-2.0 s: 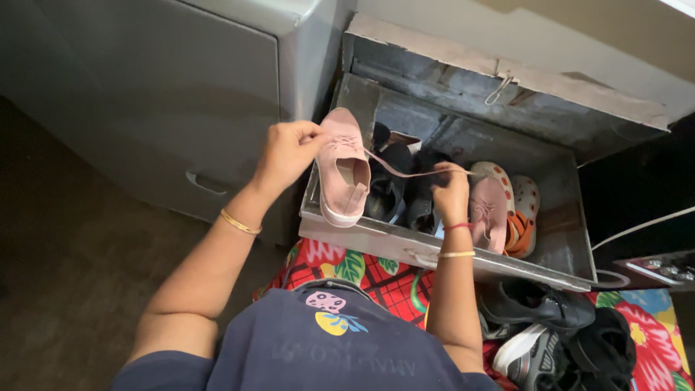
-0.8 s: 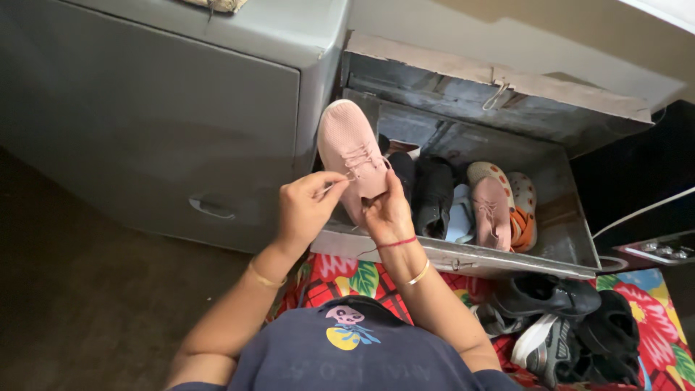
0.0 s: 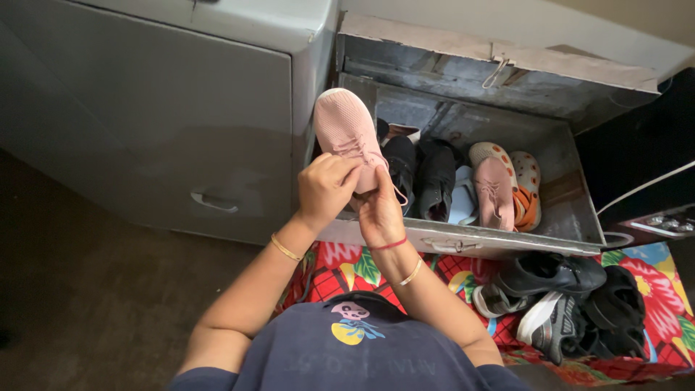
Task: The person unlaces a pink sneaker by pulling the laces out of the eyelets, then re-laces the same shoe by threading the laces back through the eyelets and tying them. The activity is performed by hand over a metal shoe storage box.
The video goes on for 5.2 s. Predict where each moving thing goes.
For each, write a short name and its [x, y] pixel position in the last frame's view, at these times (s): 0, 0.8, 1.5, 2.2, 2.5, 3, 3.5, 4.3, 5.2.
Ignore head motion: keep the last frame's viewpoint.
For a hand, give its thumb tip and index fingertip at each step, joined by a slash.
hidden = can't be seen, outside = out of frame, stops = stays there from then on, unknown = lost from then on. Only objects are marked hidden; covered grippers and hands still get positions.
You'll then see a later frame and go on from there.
pink sneaker: [349, 144] [339, 183] [342, 194] [325, 173] [346, 189] [346, 192] [351, 191] [371, 174] [383, 176]
left hand: [358, 166]/[358, 162] [352, 198]/[352, 196] [356, 199]/[359, 192] [390, 216]/[389, 209] [397, 238]/[398, 233] [361, 195]/[346, 195] [361, 177]/[362, 176] [361, 165]/[359, 165] [372, 166]/[386, 159]
right hand: [383, 168]/[365, 163] [366, 191]/[353, 186] [367, 193]/[356, 188] [372, 171]/[353, 172] [399, 159]/[385, 155] [384, 168]/[387, 183] [424, 171]/[419, 181] [372, 209]/[369, 201] [422, 176]/[415, 168]

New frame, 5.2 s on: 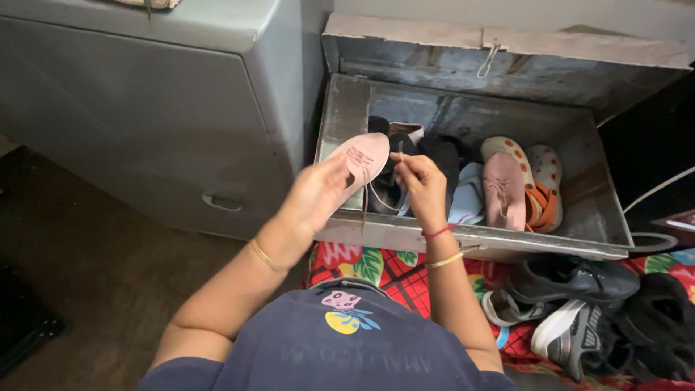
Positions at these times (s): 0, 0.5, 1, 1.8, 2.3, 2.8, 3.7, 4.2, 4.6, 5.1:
pink sneaker: [354, 166] [347, 175] [358, 185] [363, 193] [363, 192] [364, 190] [366, 186] [369, 185] [358, 181] [357, 193]
left hand: [340, 155]/[359, 149] [345, 166]/[356, 166] [363, 183]/[380, 190] [377, 201]/[386, 200] [370, 195]/[382, 197] [372, 194]/[380, 194] [365, 164]/[369, 167] [408, 155]/[409, 158] [348, 174]/[345, 154] [341, 187]/[339, 185]
right hand: [401, 167]/[395, 159] [380, 174]/[383, 172] [389, 191]/[391, 187] [387, 204]/[391, 202] [385, 208]/[387, 206] [384, 201]/[387, 199] [545, 145]/[542, 142] [460, 168]/[463, 162] [374, 200]/[383, 200] [398, 146]/[397, 146]

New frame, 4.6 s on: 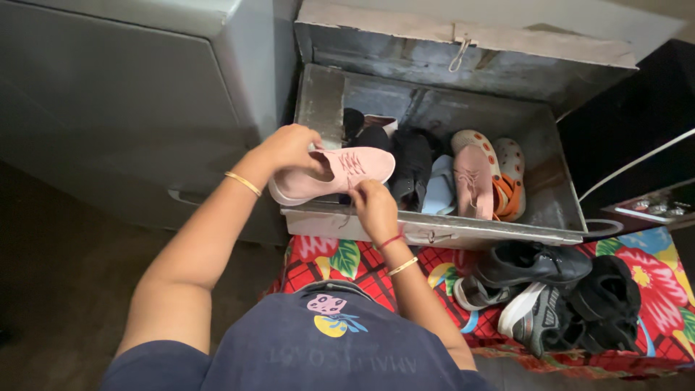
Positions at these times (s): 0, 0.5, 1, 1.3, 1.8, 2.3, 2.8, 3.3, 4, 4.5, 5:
pink sneaker: [332, 174] [329, 186] [310, 189] [315, 185] [317, 187] [321, 185] [321, 186] [318, 187] [317, 191] [318, 191] [321, 186]
left hand: [322, 167]/[319, 146] [315, 179]/[313, 177] [355, 99]/[358, 103] [335, 150]/[343, 112] [326, 139]/[323, 138] [298, 156]/[295, 153] [331, 143]/[326, 153] [341, 127]/[345, 134] [363, 111]/[366, 103] [336, 158]/[343, 140] [332, 153]/[334, 157]
right hand: [348, 192]/[357, 192] [372, 138]/[371, 138] [319, 149]/[315, 151] [345, 133]/[336, 139] [334, 159]/[342, 150] [408, 134]/[398, 143] [410, 130]/[404, 140] [357, 148]/[350, 151] [326, 166]/[327, 163] [348, 147]/[338, 150] [334, 164]/[337, 156]

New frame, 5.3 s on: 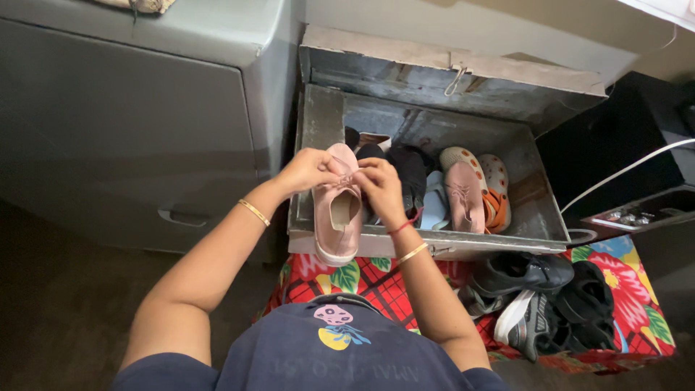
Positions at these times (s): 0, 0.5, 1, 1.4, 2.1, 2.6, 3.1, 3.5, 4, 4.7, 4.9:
pink sneaker: [338, 203] [339, 201] [357, 190] [478, 196] [550, 209] [600, 279] stops
pink sneaker: [464, 198] [464, 198] [464, 198] [464, 198] [464, 198] [495, 185] [521, 187] [406, 169] [331, 186] [340, 189] [339, 192]
left hand: [337, 179]/[339, 176] [325, 181]/[327, 175] [358, 197]/[337, 171] [486, 270]/[499, 207] [535, 251]/[542, 210] [494, 231]/[497, 211] [465, 216]/[462, 206] [368, 177]/[363, 169] [322, 181]/[311, 171] [340, 190]/[348, 170] [338, 185]/[344, 174]
right hand: [358, 176]/[357, 175] [370, 188]/[369, 192] [367, 214]/[370, 208] [472, 230]/[470, 208] [558, 224]/[571, 219] [474, 214]/[472, 202] [504, 180]/[512, 183] [410, 218]/[424, 219] [360, 181]/[355, 185] [347, 160]/[344, 166] [344, 162]/[342, 168]

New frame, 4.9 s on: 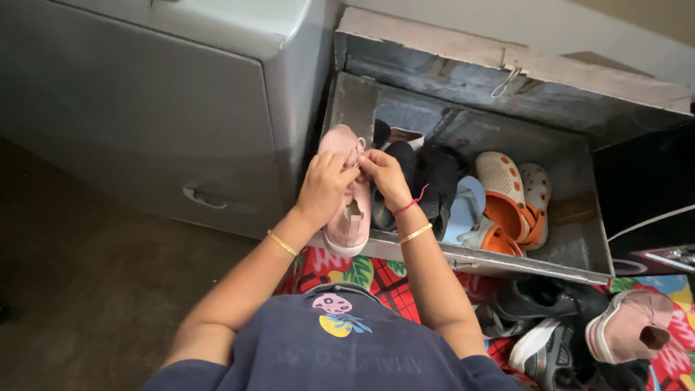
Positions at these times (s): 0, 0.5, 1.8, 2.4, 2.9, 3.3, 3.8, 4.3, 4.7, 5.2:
left hand: [347, 183]/[354, 172] [278, 130]/[274, 130] [333, 153]/[329, 155] [309, 134]/[317, 150] [340, 194]/[335, 151] [349, 207]/[342, 147] [347, 209]/[343, 150] [347, 208]/[346, 161] [347, 189]/[344, 180] [332, 174]/[332, 162]
right hand: [360, 157]/[357, 163] [390, 145]/[385, 149] [387, 158]/[383, 157] [387, 161]/[383, 162] [365, 173]/[370, 160] [357, 186]/[359, 182] [429, 146]/[420, 162] [442, 140]/[431, 150] [354, 196]/[373, 158] [357, 185]/[380, 162]

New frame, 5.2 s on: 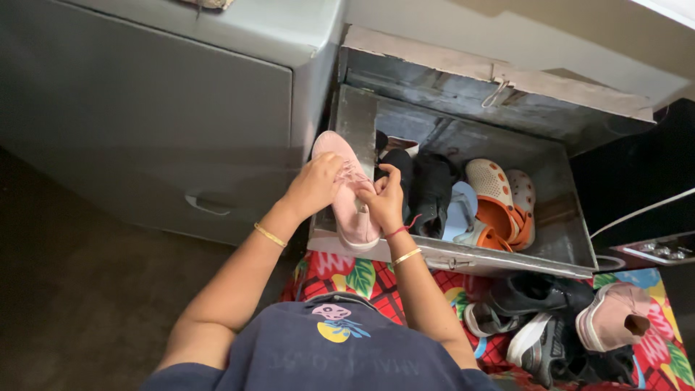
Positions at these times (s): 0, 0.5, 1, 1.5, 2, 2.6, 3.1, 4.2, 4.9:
left hand: [340, 179]/[340, 167] [314, 168]/[318, 184] [289, 165]/[293, 183] [298, 181]/[297, 186] [346, 190]/[344, 185] [325, 188]/[321, 179] [346, 207]/[334, 147] [342, 173]/[340, 171] [316, 183]/[318, 194]
right hand: [360, 190]/[381, 168] [358, 189]/[380, 167] [359, 188]/[370, 168] [364, 183]/[368, 182] [359, 185]/[366, 189] [348, 182]/[346, 175] [402, 162]/[394, 165] [351, 192]/[374, 179] [357, 189]/[377, 178]

